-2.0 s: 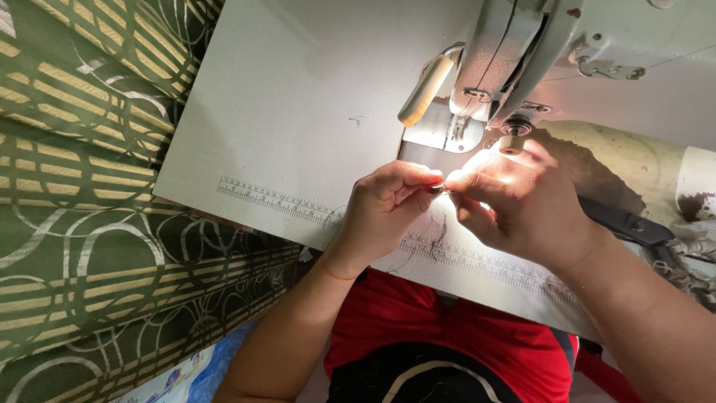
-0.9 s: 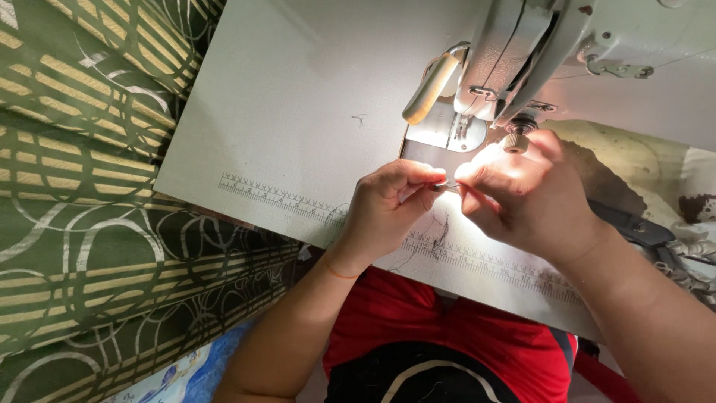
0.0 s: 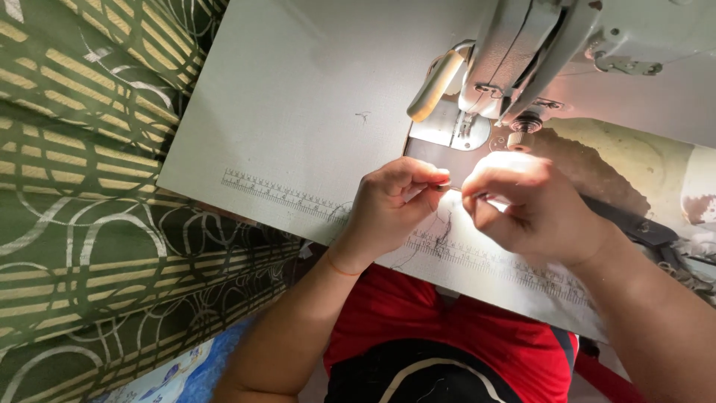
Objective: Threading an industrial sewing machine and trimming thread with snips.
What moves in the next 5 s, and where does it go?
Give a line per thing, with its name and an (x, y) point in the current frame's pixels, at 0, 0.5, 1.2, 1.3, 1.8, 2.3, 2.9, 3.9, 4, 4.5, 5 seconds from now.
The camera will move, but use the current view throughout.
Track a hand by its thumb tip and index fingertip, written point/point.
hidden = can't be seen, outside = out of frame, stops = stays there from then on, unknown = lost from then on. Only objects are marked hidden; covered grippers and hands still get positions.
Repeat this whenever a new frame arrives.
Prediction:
small metal bobbin: (441, 185) (428, 165) (435, 170) (435, 172) (439, 177) (442, 174) (445, 183) (298, 216) (316, 230) (469, 276) (555, 272)
red thread snips: (481, 196) (478, 188) (474, 178) (474, 179) (470, 182) (462, 166) (485, 169) hidden hidden (609, 246) (609, 246)
left hand: (444, 190)/(445, 181) (435, 179)/(430, 164) (439, 180)/(435, 166) (442, 181)/(434, 165) (440, 181)/(436, 170) (444, 184)/(440, 178) (447, 187)/(446, 176) (300, 225)/(299, 213) (321, 241)/(319, 230) (464, 287)/(483, 277) (308, 260)/(316, 254)
right hand: (477, 200)/(464, 204) (453, 220)/(436, 210) (468, 184)/(463, 176) (468, 185)/(459, 175) (463, 187)/(459, 181) (475, 172)/(480, 172) (463, 173)/(472, 187) (449, 271)/(458, 267) (499, 261)/(520, 251) (474, 284)/(462, 250) (558, 282)/(546, 258)

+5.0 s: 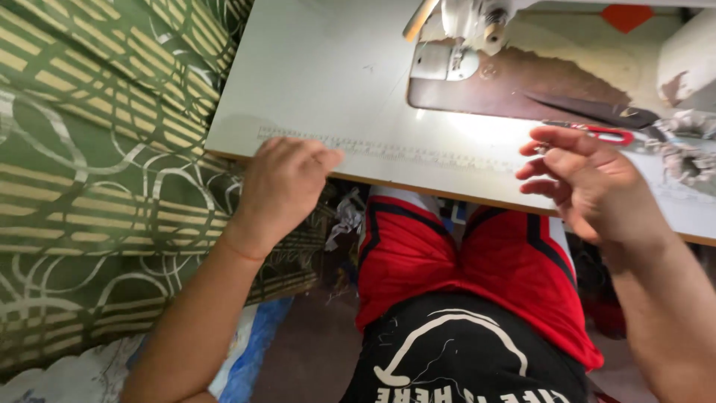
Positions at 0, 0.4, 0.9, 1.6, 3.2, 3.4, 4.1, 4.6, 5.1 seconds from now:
small metal bobbin: (543, 148) hidden hidden (581, 241) outside outside (705, 245) (675, 301) (666, 269)
strand of dark thread: hidden hidden hidden (535, 284) outside outside (501, 187) (435, 192) (389, 157)
left hand: (331, 167)/(336, 155) (334, 164)/(336, 180) (282, 292)/(290, 295) (390, 262)/(398, 246) unknown
right hand: (546, 155)/(533, 138) (529, 151)/(521, 144) (333, 272)/(338, 272) (605, 233)/(567, 244) outside outside (616, 284)/(614, 300) (668, 307)/(665, 296) (661, 280)/(660, 256)

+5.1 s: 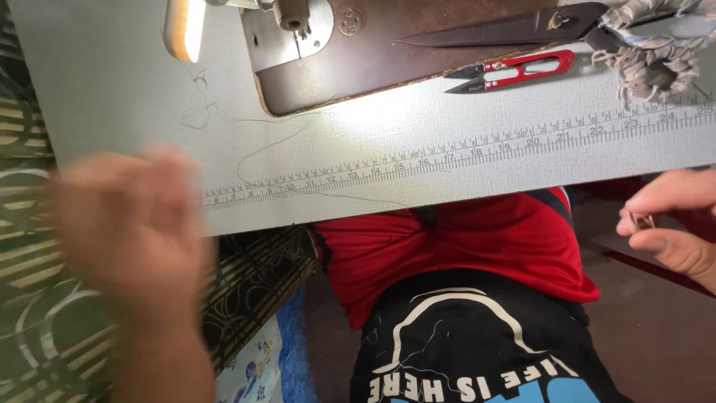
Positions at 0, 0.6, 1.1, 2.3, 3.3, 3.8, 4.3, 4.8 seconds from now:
small metal bobbin: (642, 222) (465, 128) (388, 111) (406, 100) hidden hidden hidden hidden
strand of dark thread: (280, 188) (243, 148) (225, 144) (224, 139) hidden hidden hidden hidden
left hand: (197, 164)/(187, 167) (396, 196)/(391, 197) (360, 129)/(359, 124) (378, 130)/(381, 124) (634, 122)/(617, 133) outside outside/(694, 22) (678, 28)/(645, 48)
right hand: (637, 240)/(633, 203) (485, 127)/(472, 116) (413, 93)/(393, 103) (415, 114)/(405, 92) (679, 168)/(659, 159) outside outside outside

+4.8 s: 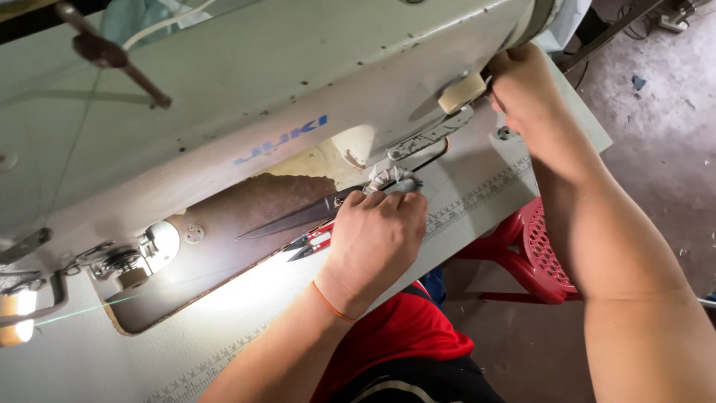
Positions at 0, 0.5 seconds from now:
right hand: (487, 54)/(473, 65) (491, 81)/(482, 83)

